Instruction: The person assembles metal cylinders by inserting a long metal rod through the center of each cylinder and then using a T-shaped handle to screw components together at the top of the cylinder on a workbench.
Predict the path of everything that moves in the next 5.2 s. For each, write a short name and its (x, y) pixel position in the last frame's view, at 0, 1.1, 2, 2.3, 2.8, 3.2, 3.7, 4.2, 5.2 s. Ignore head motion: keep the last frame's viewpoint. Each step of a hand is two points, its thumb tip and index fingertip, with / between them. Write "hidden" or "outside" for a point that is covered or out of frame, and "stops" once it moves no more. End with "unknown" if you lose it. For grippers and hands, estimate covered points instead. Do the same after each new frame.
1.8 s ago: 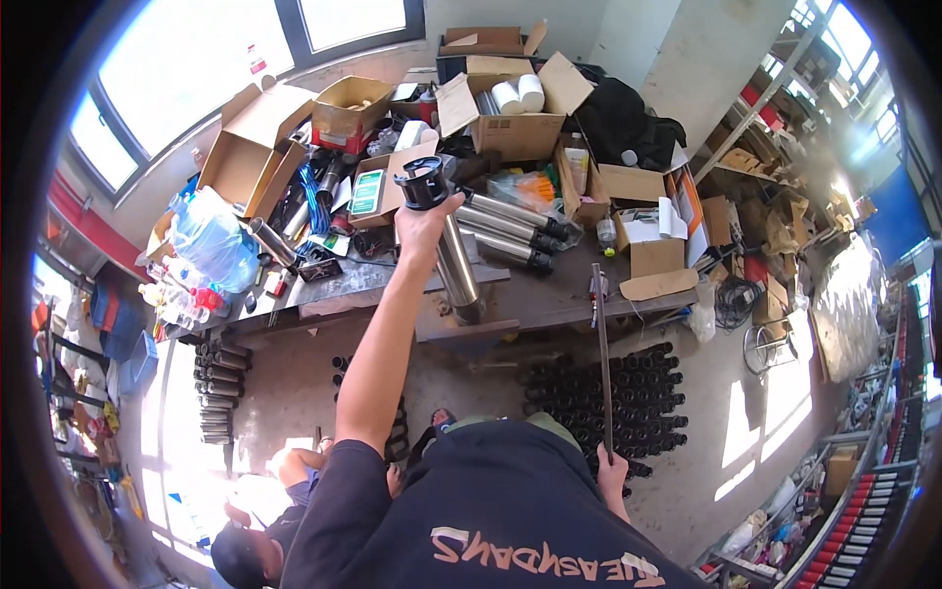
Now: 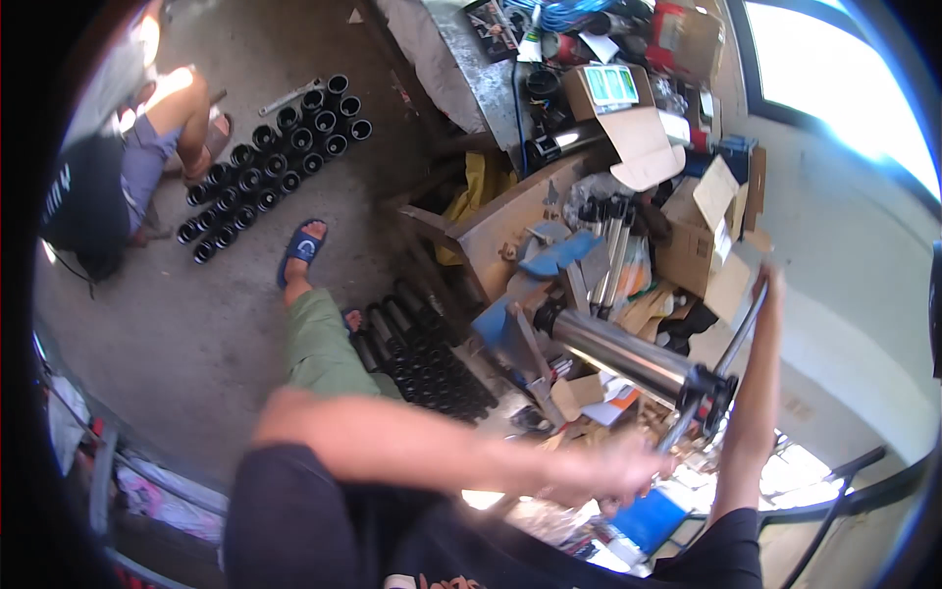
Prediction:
long dark metal rod: (718, 371) (662, 382) (656, 328) (677, 279) (668, 346) (672, 356) (689, 382) (525, 385) (531, 339)
steel cylinder with black end caps: (630, 358) (659, 402) (652, 359) (618, 312) (638, 351) (636, 358) (603, 298) (531, 372) (628, 466)
left hand: (687, 455)/(662, 471) (739, 264)/(733, 244) (507, 386)/(469, 375) (650, 317)/(640, 301) (706, 254)/(710, 244) (711, 244)/(713, 230) (587, 305)/(621, 283) (560, 381)/(518, 355) (640, 462)/(624, 465)
right hand: (745, 256)/(740, 250) (630, 470)/(621, 477) (716, 304)/(729, 307) (713, 309)/(717, 307) (670, 425)/(673, 419) (652, 446)/(657, 440) (663, 426)/(664, 425) (463, 423)/(447, 424) (438, 404)/(432, 403)

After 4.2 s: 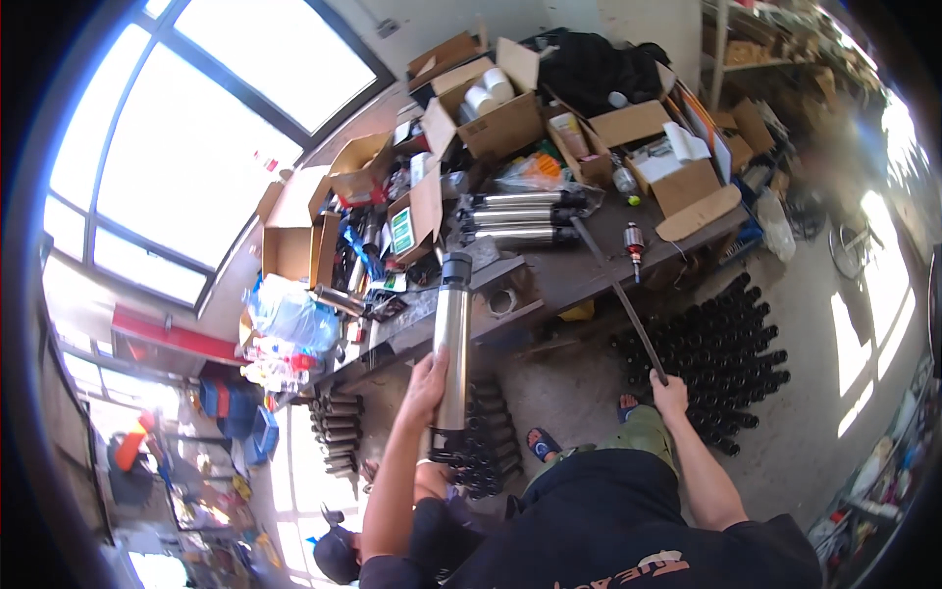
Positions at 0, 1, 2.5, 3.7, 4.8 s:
long dark metal rod: (623, 297) (610, 271) (610, 271) (653, 311) (441, 305)
steel cylinder with black end caps: (452, 353) (441, 331) hidden hidden hidden
steel cylinder with black end caps: hidden hidden (508, 477) (466, 267) (381, 312)
left hand: (445, 344)/(455, 353) (407, 340)/(466, 320) (495, 509)/(503, 513) (483, 247)/(458, 234) (478, 260)/(439, 272)
right hand: (655, 366)/(660, 379) (662, 373)/(666, 376) (656, 331)/(651, 341) (684, 399)/(694, 419) (481, 423)/(479, 411)

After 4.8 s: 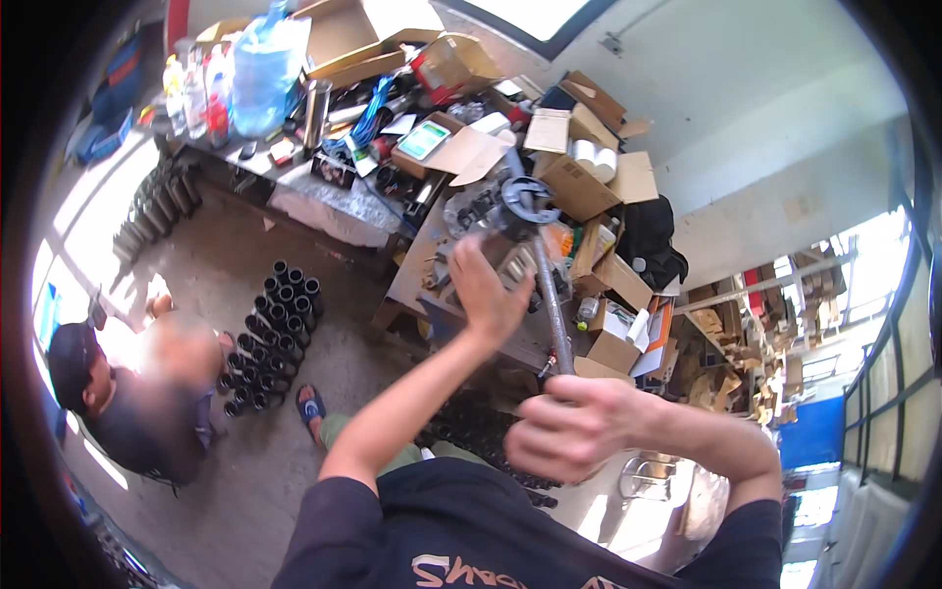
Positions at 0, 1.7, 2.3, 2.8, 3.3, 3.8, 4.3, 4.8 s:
long dark metal rod: (551, 302) (535, 198) (590, 251) (576, 267) (623, 372) (559, 381) (525, 357) (516, 368)
steel cylinder with black end caps: (497, 239) (510, 273) (502, 261) (484, 255) (525, 246) (591, 301) (554, 319) (474, 304)
left hand: (525, 270)/(491, 240) (439, 149)/(445, 126) (462, 182)/(458, 165) (477, 216)/(476, 235) (515, 231)/(520, 248) (595, 322)/(593, 304) (522, 320)/(576, 326) (448, 276)/(497, 303)
right hand: (520, 446)/(537, 436) (681, 316)/(676, 328) (709, 318)/(699, 331) (686, 360)/(672, 374) (673, 457)/(660, 459) (515, 436)/(509, 427) (461, 387)/(458, 394) (472, 405)/(464, 410)

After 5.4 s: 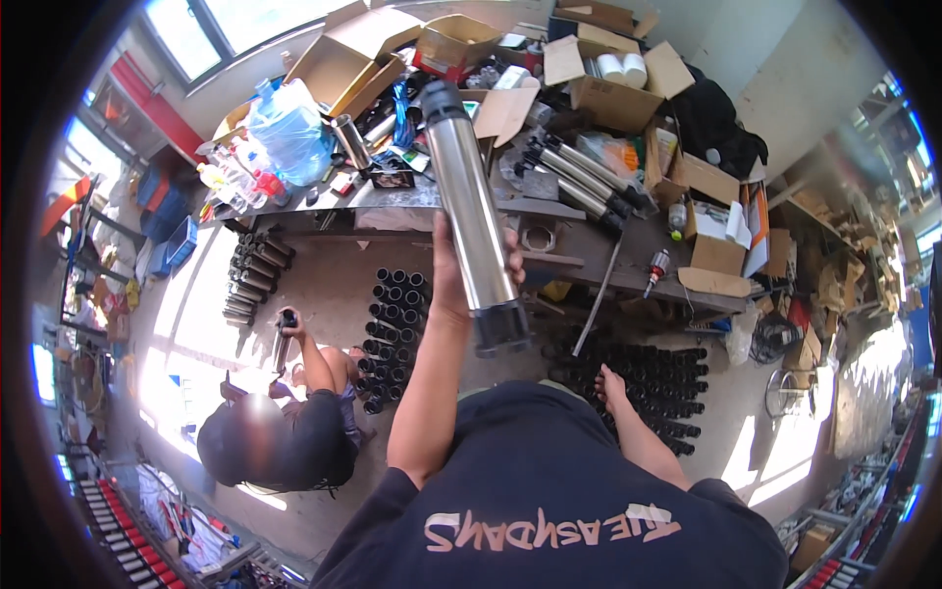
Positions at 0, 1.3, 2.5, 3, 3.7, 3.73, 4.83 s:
steel cylinder with black end caps: (471, 218) (462, 233) (466, 246) (464, 257) (375, 435) (375, 435) hidden
steel cylinder with black end caps: hidden hidden hidden hidden (521, 375) (527, 372) (471, 313)
left hand: (433, 217)/(495, 213) (437, 220)/(497, 218) (436, 231)/(501, 231) (487, 305)/(493, 283) (411, 401)/(396, 391) (408, 400)/(392, 390) (502, 335)/(478, 296)
right hand: (601, 365)/(598, 373) (587, 375)/(589, 381) (583, 379)/(586, 386) (580, 310)/(584, 294) (528, 382)/(546, 375) (536, 378)/(553, 373) (594, 319)/(586, 334)

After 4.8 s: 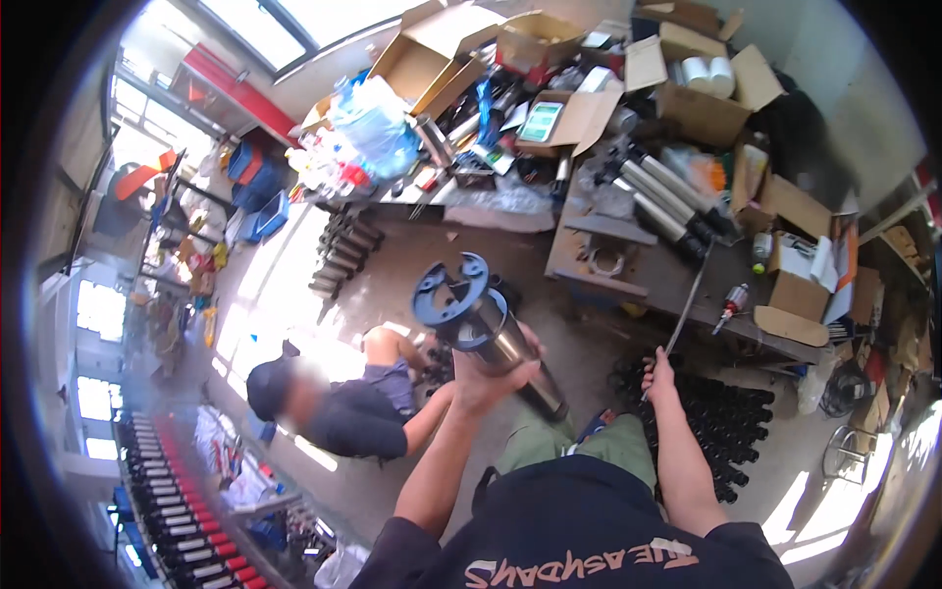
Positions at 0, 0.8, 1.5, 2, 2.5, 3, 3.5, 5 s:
long dark metal rod: (683, 317) (695, 349) (620, 237) (471, 250) (745, 123) (623, 177) (655, 157) (773, 315)
steel cylinder with black end caps: (500, 346) (589, 196) (586, 216) (622, 203) (692, 238) (618, 206) (579, 220) (583, 262)
left hand: (529, 371)/(510, 330) (625, 176)/(579, 163) (601, 221)/(606, 186) (702, 159)/(701, 154) (595, 207)/(578, 245) (558, 232)/(542, 219) (503, 170)/(493, 160) (558, 263)/(612, 253)
right hand: (660, 346)/(649, 361) (675, 443)/(672, 458) (659, 424)/(685, 357) (428, 307)/(430, 300) (690, 57)/(698, 52) (660, 53)/(660, 57) (816, 168)/(815, 189) (855, 455)/(839, 452)

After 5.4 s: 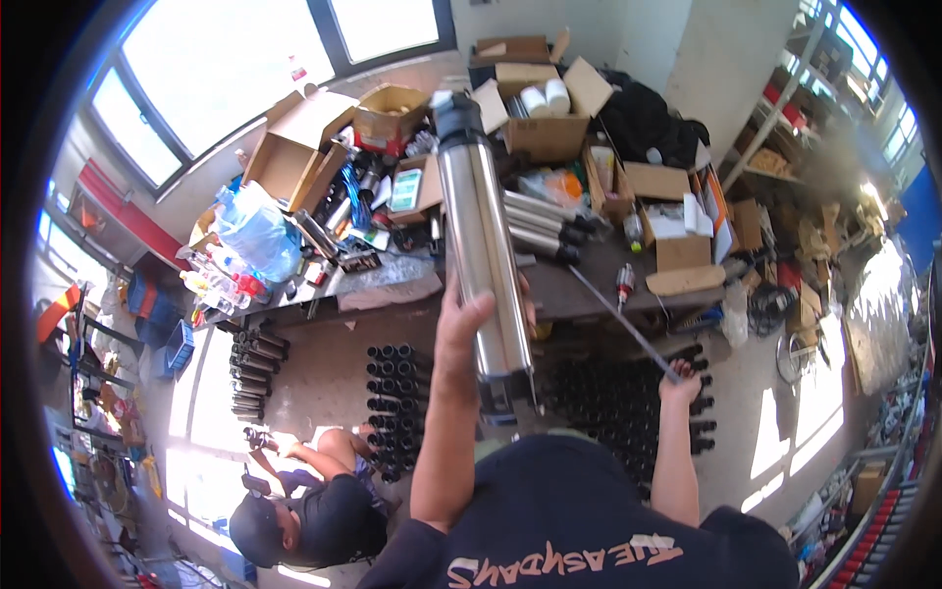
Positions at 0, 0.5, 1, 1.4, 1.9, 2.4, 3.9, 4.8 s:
long dark metal rod: (624, 324) (590, 346) (624, 332) (604, 257) (603, 224) (580, 251) (588, 322) (572, 318)
steel cylinder with black end caps: (484, 258) (496, 287) (493, 331) (473, 255) (487, 240) (481, 248) (455, 321) (446, 320)
left hand: (486, 299)/(509, 266) (474, 313)/(532, 294) (472, 323)/(510, 321) (456, 238)/(484, 242) (476, 216)/(497, 231) (473, 225)/(498, 262) (416, 315)/(470, 317) (407, 314)/(462, 306)
right hand: (696, 370)/(690, 370) (611, 388)/(612, 401) (633, 414)/(638, 431) (648, 354)/(658, 365) (679, 260)/(689, 264) (689, 291)/(699, 305) (588, 338)/(586, 349) (632, 398)/(619, 408)

